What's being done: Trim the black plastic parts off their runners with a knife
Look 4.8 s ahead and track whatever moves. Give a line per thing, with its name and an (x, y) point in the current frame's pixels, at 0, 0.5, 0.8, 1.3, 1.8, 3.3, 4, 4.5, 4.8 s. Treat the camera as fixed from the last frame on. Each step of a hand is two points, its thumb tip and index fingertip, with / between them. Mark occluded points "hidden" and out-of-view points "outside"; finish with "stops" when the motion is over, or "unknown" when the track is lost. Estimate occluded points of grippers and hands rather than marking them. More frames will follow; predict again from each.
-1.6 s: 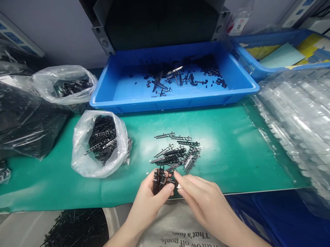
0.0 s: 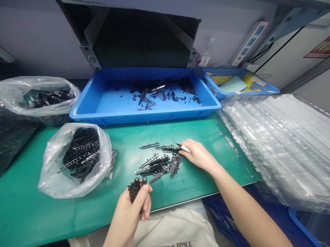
small white-handled knife: (184, 148) (180, 183) (173, 178) (166, 188) (163, 188) (169, 174) (165, 184) (163, 181) (166, 147)
bunch of black plastic parts: (136, 190) (154, 183) (144, 181) (146, 184) (144, 186) (142, 175) (143, 180) (142, 180) (141, 182)
left hand: (148, 182)/(149, 194) (166, 184)/(165, 188) (159, 180)/(161, 191) (160, 183)/(158, 188) (158, 181)/(153, 194) (157, 174)/(158, 182) (159, 178)/(156, 179) (158, 176)/(155, 181) (157, 181)/(157, 191)
right hand: (180, 151)/(179, 152) (176, 176)/(163, 180) (172, 179)/(161, 169) (169, 190)/(157, 179) (166, 189)/(156, 177) (167, 174)/(158, 164) (166, 184)/(158, 173) (166, 181)/(157, 169) (162, 152)/(158, 144)

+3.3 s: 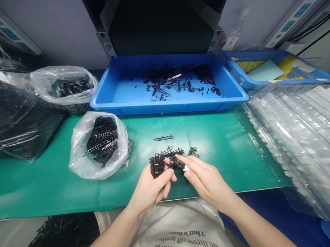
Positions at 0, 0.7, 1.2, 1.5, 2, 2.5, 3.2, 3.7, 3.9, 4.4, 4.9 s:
small white-handled knife: (186, 168) (181, 178) (180, 175) (181, 140) (181, 147) (177, 167) (173, 174) (173, 172) (190, 150) (179, 150) (178, 167)
bunch of black plastic parts: (158, 166) (159, 171) (158, 171) (157, 173) (128, 153) (150, 162) (154, 166) (152, 168) (148, 166) (141, 164) (154, 161)
left hand: (173, 167)/(174, 175) (175, 171)/(171, 171) (175, 169)/(171, 174) (174, 174)/(173, 183) (148, 152)/(144, 153) (167, 166)/(164, 171) (168, 169)/(167, 171) (166, 167)/(165, 175) (162, 166)/(162, 171) (155, 163)/(156, 160) (166, 167)/(167, 164)
right hand: (184, 168)/(174, 157) (184, 178)/(174, 166) (183, 175)/(173, 162) (177, 145)/(173, 136) (174, 149)/(170, 150) (177, 167)/(165, 160) (177, 174)/(167, 164) (177, 173)/(166, 161) (182, 152)/(178, 142) (179, 152)/(178, 152) (173, 167)/(170, 171)

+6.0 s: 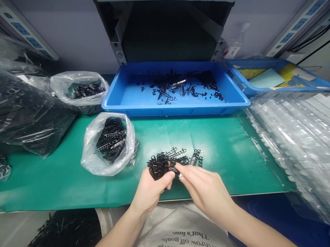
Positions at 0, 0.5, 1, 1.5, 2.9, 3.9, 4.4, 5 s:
small white-handled knife: (180, 175) (179, 175) (192, 169) (219, 167) (198, 175) (190, 174) (190, 169) (193, 168)
bunch of black plastic parts: (159, 166) (159, 169) (166, 175) (114, 134) hidden hidden hidden hidden
bunch of black plastic parts: hidden hidden hidden hidden (189, 166) (183, 167) (167, 147) (172, 160)
left hand: (174, 170)/(168, 184) (173, 169)/(171, 181) (182, 180)/(178, 183) (122, 139)/(112, 120) (192, 171)/(189, 166) (185, 168)/(183, 167) (167, 151)/(166, 149) (182, 162)/(181, 159)
right hand: (182, 176)/(172, 166) (183, 176)/(172, 164) (178, 170)/(173, 172) (206, 161)/(201, 162) (200, 177)/(189, 163) (194, 176)/(183, 164) (196, 172)/(186, 160) (194, 170)/(184, 157)

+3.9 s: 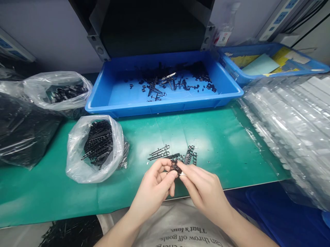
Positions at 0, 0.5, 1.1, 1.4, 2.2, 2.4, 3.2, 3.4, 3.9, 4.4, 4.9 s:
small white-handled knife: (181, 174) (182, 168) (184, 168) (181, 171) (182, 174) (182, 174) (187, 166) (195, 161) (187, 164) (177, 171) (177, 174)
bunch of black plastic parts: (174, 167) (159, 146) (162, 160) (162, 162) (166, 166) (165, 168) (157, 163) (147, 155) (151, 155) (153, 167) (156, 169)
left hand: (176, 168)/(174, 167) (160, 150)/(158, 148) (172, 162)/(172, 158) (172, 164)/(173, 160) (176, 169)/(176, 165) (175, 169)/(176, 164) (162, 162)/(159, 165) (155, 155)/(153, 153) (159, 154)/(159, 155) (168, 167)/(168, 162) (170, 169)/(169, 165)
right hand: (185, 175)/(174, 163) (188, 170)/(178, 159) (185, 169)/(174, 156) (183, 172)/(173, 160) (185, 176)/(175, 164) (185, 176)/(176, 163) (189, 168)/(179, 156) (194, 163)/(187, 152) (189, 165)/(180, 156) (181, 172)/(171, 161) (180, 174)/(170, 164)

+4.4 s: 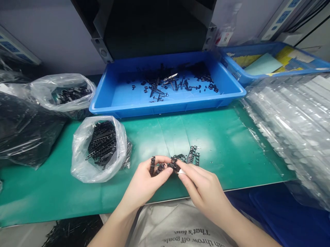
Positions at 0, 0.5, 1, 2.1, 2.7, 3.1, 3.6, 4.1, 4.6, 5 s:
small white-handled knife: (180, 171) (180, 174) (178, 173) (197, 164) (184, 173) (183, 174) (183, 170) (189, 170) (188, 171) (187, 175)
bunch of black plastic parts: (156, 167) (159, 169) (158, 171) (166, 171) (162, 169) (162, 169) (158, 167) (165, 175) (162, 172) (166, 177)
left hand: (171, 167)/(171, 163) (173, 169)/(172, 165) (171, 166)/(169, 165) (181, 178)/(177, 178) (178, 168)/(175, 167) (177, 169)/(173, 166) (168, 164)/(164, 163) (178, 175)/(174, 175) (175, 172)/(172, 179) (172, 173)/(171, 173)
right hand: (184, 172)/(173, 162) (183, 175)/(173, 164) (182, 173)/(172, 161) (185, 162)/(182, 168) (186, 174)/(176, 164) (186, 175)/(176, 164) (187, 171)/(177, 159) (175, 170)/(177, 174) (177, 167)/(179, 179) (177, 169)/(173, 173)

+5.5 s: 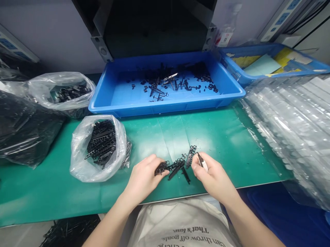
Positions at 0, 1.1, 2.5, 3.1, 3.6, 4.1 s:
small white-handled knife: (203, 163) (181, 175) (198, 167) (196, 167) (185, 175) (185, 175)
left hand: (164, 168)/(164, 164) (174, 170)/(170, 165) (165, 163)/(165, 164) (183, 177)/(178, 174) (178, 172)/(176, 170) (178, 171)/(176, 171)
right hand: (193, 163)/(197, 171) (183, 176)/(173, 166) (192, 166)/(186, 158) (183, 166)/(178, 168) (188, 177)/(177, 166) (187, 176)/(177, 166)

